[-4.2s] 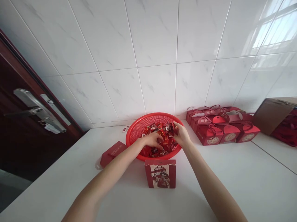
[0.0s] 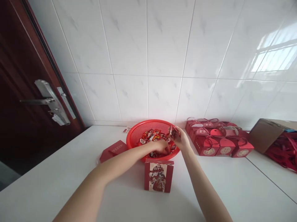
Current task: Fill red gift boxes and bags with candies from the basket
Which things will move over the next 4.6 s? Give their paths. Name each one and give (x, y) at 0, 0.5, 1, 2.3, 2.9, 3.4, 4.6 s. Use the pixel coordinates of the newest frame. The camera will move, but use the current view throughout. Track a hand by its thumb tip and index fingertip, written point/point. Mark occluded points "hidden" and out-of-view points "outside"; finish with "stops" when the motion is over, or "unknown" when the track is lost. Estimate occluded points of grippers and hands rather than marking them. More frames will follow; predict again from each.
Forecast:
handful of wrapped candies: (174, 133) (182, 129) (183, 129) (173, 147) (163, 149) (161, 154) hidden
left hand: (165, 153)/(169, 157) (163, 148)/(168, 150) (165, 144)/(169, 146) (157, 160)/(158, 158) (161, 167)/(161, 155) (161, 166)/(161, 155) (159, 163)/(159, 150)
right hand: (173, 126)/(174, 127) (181, 122)/(181, 123) (183, 120)/(183, 123) (166, 146)/(164, 146) (158, 151)/(156, 152) (161, 151)/(156, 153) (166, 154)/(163, 144)

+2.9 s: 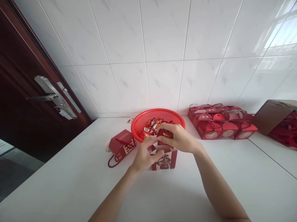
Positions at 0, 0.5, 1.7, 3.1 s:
left hand: (164, 151)/(163, 141) (164, 150)/(163, 140) (162, 147)/(161, 136) (157, 151)/(158, 145)
right hand: (160, 137)/(158, 137) (163, 137)/(159, 138) (167, 139)/(165, 130) (173, 149)/(170, 149)

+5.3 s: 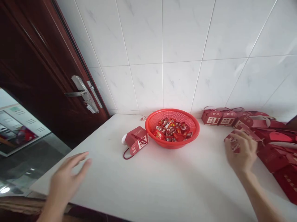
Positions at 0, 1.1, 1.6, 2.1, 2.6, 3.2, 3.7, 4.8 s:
red gift bag with cord handles: (136, 140) (134, 142) (161, 166) (170, 161) (179, 165) (174, 166) stops
left hand: (93, 159)/(94, 154) (123, 140)/(124, 139) (157, 149)/(164, 152) (160, 156)/(171, 146) (160, 166)/(172, 150) (167, 154)/(171, 147) (169, 123)/(171, 122) (171, 121)/(173, 121)
right hand: (226, 138)/(228, 135) (188, 158)/(183, 159) (165, 169)/(162, 170) (173, 163)/(175, 174) (192, 161)/(182, 154) (186, 162)/(181, 161) (180, 117)/(181, 118) (182, 120)/(182, 118)

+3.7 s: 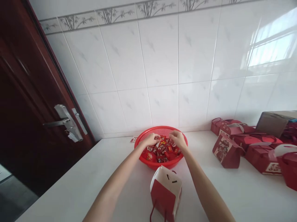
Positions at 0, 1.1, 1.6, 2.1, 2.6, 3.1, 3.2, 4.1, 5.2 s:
handful of wrapped candies: hidden (171, 137) (176, 135) (170, 136) (169, 137) (175, 135) stops
left hand: (159, 141)/(161, 140) (161, 139)/(163, 139) (169, 153)/(167, 150) (171, 137)/(166, 138) (173, 142)/(169, 143) (164, 153)/(165, 153) (166, 151)/(165, 150) (169, 144)/(173, 143) (170, 130)/(171, 130)
right hand: (168, 134)/(169, 135) (171, 137)/(171, 135) (172, 135)/(173, 132) (169, 137)/(170, 135) (168, 136)/(172, 137) (173, 133)/(175, 134) (173, 133)/(175, 135) (174, 130)/(176, 132) (171, 133)/(172, 134)

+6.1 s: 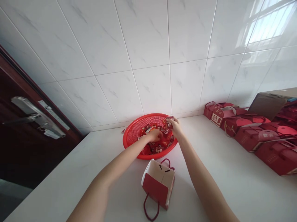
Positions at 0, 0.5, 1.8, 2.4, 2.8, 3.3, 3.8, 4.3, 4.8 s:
red gift bag with cord handles: (158, 183) (158, 183) (158, 183) (159, 183) (162, 190) (162, 185) stops
handful of wrapped candies: (169, 122) (167, 122) (166, 124) (160, 128) (146, 171) (160, 186) stops
left hand: (158, 140)/(161, 140) (161, 118)/(159, 120) (151, 149)/(154, 154) (153, 166)/(155, 162) (150, 184)/(154, 176) (148, 187)/(153, 158) (153, 187)/(156, 160) (148, 148)/(148, 154) (150, 146)/(155, 138)
right hand: (166, 119)/(168, 119) (163, 121)/(164, 121) (162, 122)/(164, 122) (156, 125)/(157, 124) (150, 179)/(147, 175) (155, 165)/(153, 167) (158, 158)/(153, 158) (155, 129)/(155, 129) (159, 130)/(159, 131)

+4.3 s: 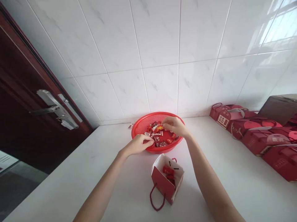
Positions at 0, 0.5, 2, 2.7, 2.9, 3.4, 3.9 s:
small bunch of wrapped candies: hidden (165, 128) (162, 128) (164, 126) (165, 127) (165, 127) (162, 137)
left hand: (154, 143)/(154, 148) (155, 142)/(160, 134) (159, 128)/(161, 124) (160, 147)/(163, 150) (164, 134)/(165, 132) (161, 131)/(162, 127) (157, 144)/(162, 142)
right hand: (162, 125)/(162, 126) (165, 127)/(164, 128) (163, 129)/(164, 130) (166, 126)/(167, 127) (166, 125)/(167, 126) (166, 126)/(166, 126) (164, 140)/(161, 142)

